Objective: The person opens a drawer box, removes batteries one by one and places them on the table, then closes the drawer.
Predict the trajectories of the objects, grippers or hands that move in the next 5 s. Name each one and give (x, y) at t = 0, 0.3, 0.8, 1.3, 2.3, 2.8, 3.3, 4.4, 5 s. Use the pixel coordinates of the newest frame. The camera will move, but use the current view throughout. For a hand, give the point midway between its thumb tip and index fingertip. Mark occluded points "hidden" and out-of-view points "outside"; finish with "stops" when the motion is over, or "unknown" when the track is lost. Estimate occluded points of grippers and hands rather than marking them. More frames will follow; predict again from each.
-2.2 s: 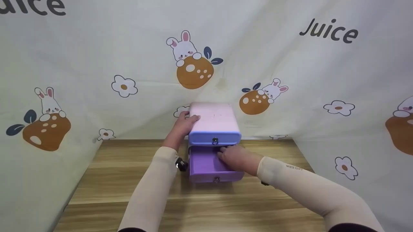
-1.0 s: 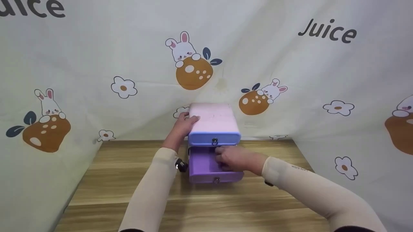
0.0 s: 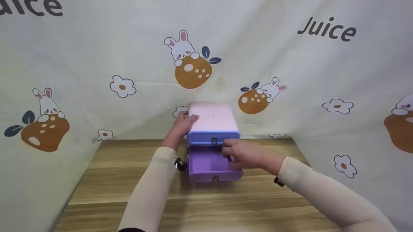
blue battery: (229, 159) (234, 157) (244, 154) (251, 150) (252, 146) (251, 146) (249, 149) (246, 149) (246, 150)
right hand: (225, 162) (230, 162) (239, 159) (247, 154) (248, 151) (247, 150) (246, 154) stops

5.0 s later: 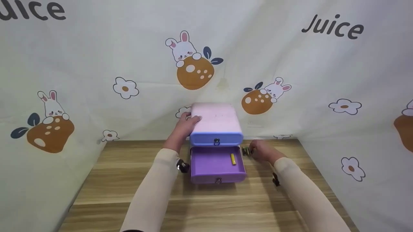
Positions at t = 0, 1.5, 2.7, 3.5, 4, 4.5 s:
right hand: (250, 155) (244, 149) (227, 163) (226, 162) unknown

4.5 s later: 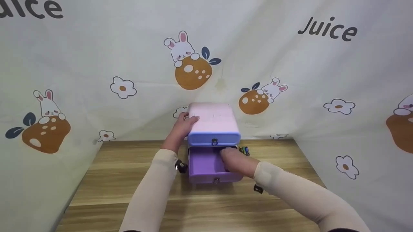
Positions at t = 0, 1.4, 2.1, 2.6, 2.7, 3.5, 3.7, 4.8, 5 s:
yellow battery: hidden (224, 159) (231, 154) (240, 148) (241, 147) (251, 142) (253, 140) hidden hidden
right hand: (224, 164) (221, 164) (227, 159) (237, 154) (238, 152) (248, 144) (250, 143) (252, 141) (251, 139)

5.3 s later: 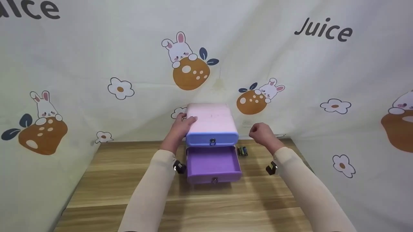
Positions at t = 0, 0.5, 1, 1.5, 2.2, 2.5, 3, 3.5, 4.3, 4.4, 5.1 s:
right hand: (249, 137) (249, 135) (248, 137) (247, 143) (246, 147) (245, 149) (244, 149) (245, 149) (246, 146) (244, 146) (230, 159)

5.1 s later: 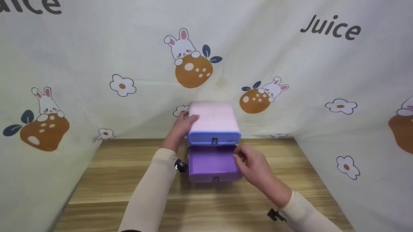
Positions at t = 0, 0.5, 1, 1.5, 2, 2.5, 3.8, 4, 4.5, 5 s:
right hand: (232, 158) (214, 191) (212, 191) (215, 191) (214, 190) (213, 191) (212, 188) (212, 188) (211, 186) (211, 183)

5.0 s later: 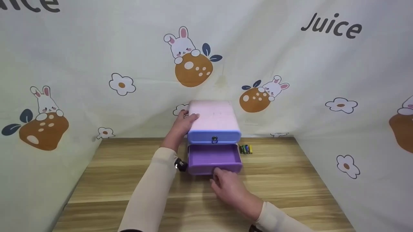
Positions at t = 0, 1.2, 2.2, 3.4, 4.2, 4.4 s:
purple plastic drawer: (214, 158) (214, 153) (214, 151) stops
right hand: (211, 183) (210, 175) (209, 169) (208, 165) stops

